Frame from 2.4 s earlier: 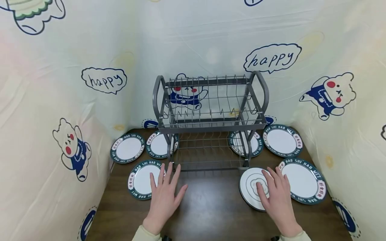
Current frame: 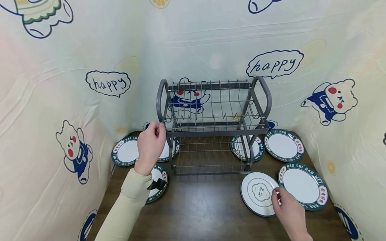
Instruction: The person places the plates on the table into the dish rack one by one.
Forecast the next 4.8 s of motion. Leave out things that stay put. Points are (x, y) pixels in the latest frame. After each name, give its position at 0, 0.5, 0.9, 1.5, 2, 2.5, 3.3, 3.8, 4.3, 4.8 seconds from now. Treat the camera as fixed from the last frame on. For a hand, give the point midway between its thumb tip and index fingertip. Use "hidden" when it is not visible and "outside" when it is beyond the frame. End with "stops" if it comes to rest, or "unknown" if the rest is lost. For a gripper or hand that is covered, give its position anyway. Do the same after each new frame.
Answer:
white plate with thin rim and central emblem: (261, 193) (261, 193) (261, 193) (261, 193) (261, 193) (261, 193) (262, 195) (263, 196) (265, 197) (271, 195)
right hand: (269, 193) (273, 198) (275, 201) (278, 203) (279, 206) (278, 206) (278, 207) (278, 206) (281, 208) (287, 208)

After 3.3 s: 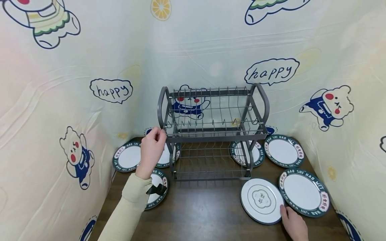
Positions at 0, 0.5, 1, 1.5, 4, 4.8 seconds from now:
white plate with thin rim and central emblem: (262, 200) (263, 201) (265, 201) (271, 200) (295, 169) (294, 148)
right hand: (279, 213) (279, 212) (282, 214) (288, 213) (321, 179) (324, 154)

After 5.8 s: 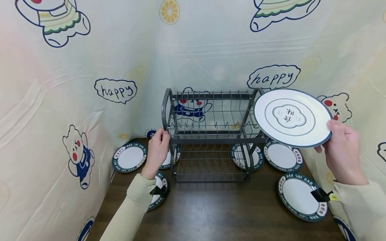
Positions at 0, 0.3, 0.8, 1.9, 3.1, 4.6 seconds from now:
white plate with thin rim and central emblem: (291, 117) (291, 110) (287, 103) (274, 96) (263, 97) (258, 101)
right hand: (319, 120) (317, 114) (312, 107) (296, 99) (278, 98) (270, 104)

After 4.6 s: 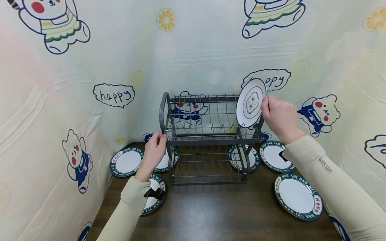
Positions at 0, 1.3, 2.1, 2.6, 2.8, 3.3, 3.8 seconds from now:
right hand: (263, 105) (267, 108) (276, 129) (280, 141) (282, 146) (287, 156) (293, 165)

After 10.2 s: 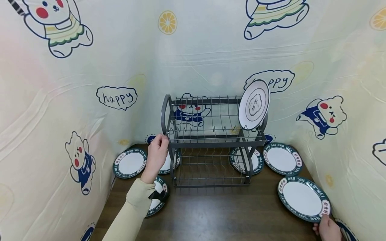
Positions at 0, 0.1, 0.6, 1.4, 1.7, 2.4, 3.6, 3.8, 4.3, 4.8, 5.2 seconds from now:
white plate with green lettered rim: hidden (304, 199) (300, 198) (300, 197) (298, 193) (295, 184) (296, 174) (297, 174) (302, 172) (309, 167) (314, 158)

